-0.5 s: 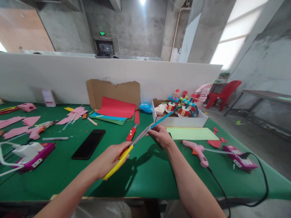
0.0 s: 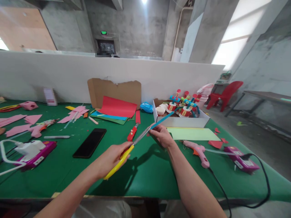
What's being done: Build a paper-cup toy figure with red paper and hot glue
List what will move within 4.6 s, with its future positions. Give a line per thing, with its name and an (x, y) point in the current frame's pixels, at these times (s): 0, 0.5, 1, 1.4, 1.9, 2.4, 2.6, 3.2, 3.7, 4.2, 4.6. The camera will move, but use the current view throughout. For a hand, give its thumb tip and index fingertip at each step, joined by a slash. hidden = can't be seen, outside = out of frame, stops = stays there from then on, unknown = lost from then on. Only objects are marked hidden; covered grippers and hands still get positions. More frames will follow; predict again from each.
scissors with red and yellow handles: (131, 147) (131, 147) (129, 147) (130, 147) (130, 146) (130, 147) (130, 147) (118, 141) (116, 143) stops
left hand: (130, 154)/(135, 149) (130, 156)/(135, 148) (127, 156)/(133, 147) (129, 155)/(134, 147) (128, 155)/(135, 148) (129, 155)/(134, 148) (131, 155)/(134, 149) (116, 143)/(114, 140) (133, 141)/(134, 146) (134, 153)/(136, 158) outside

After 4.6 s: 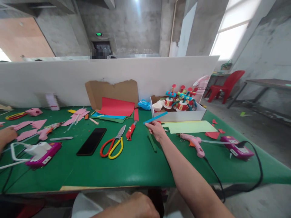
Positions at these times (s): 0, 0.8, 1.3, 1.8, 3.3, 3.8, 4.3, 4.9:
joined blue and green paper strips: (151, 121) (150, 122) (148, 124) (136, 117) (139, 119) (140, 120) (142, 121) (144, 120)
left hand: outside (145, 123)/(143, 126) (144, 125)/(141, 128) (138, 119)/(135, 121) (144, 122)/(140, 123) (144, 123)/(141, 124) (145, 124)/(142, 125) (145, 126)/(144, 123)
right hand: (144, 123)/(147, 125) (143, 123)/(148, 126) (142, 124)/(145, 127) (157, 114)/(158, 117) (143, 124)/(144, 125) (142, 124)/(144, 126) (141, 124)/(143, 126) (144, 122)/(145, 125)

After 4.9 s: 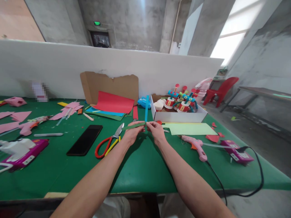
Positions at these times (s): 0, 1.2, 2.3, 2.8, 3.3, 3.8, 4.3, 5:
joined blue and green paper strips: (146, 119) (146, 120) (146, 121) (148, 122) (148, 123) (147, 123) (147, 125) (142, 127)
right hand: (145, 122)/(146, 125) (144, 123)/(144, 125) (141, 126)/(144, 128) (144, 123)/(148, 126) stops

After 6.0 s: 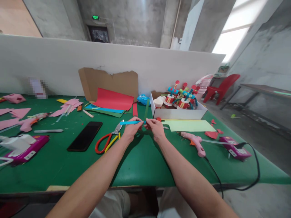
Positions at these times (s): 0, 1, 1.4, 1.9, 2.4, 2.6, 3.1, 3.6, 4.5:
right hand: (145, 118)/(146, 121) (143, 119)/(144, 122) (142, 122)/(144, 121) (142, 122)/(145, 122) (142, 121)/(145, 122) (142, 122)/(144, 123) (141, 124)/(145, 125) (143, 120)/(144, 122) (140, 124)/(141, 125)

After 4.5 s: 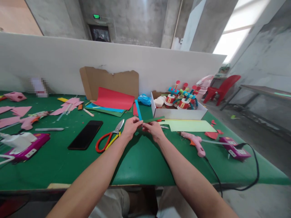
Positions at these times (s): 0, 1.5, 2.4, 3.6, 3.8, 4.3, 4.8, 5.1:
right hand: (141, 124)/(142, 124) (143, 121)/(146, 121) (143, 120)/(145, 122) (144, 119)/(146, 121) (144, 118)/(146, 121) (143, 121)/(147, 120) (143, 122)/(146, 121) (142, 122)/(146, 123)

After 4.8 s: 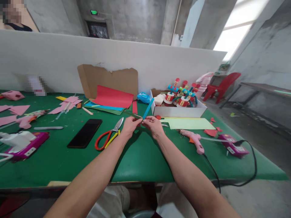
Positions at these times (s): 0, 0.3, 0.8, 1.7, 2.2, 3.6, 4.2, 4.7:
joined blue and green paper strips: (145, 117) (146, 117) (147, 118) (145, 119) (146, 118) (141, 121) (139, 119) (141, 118)

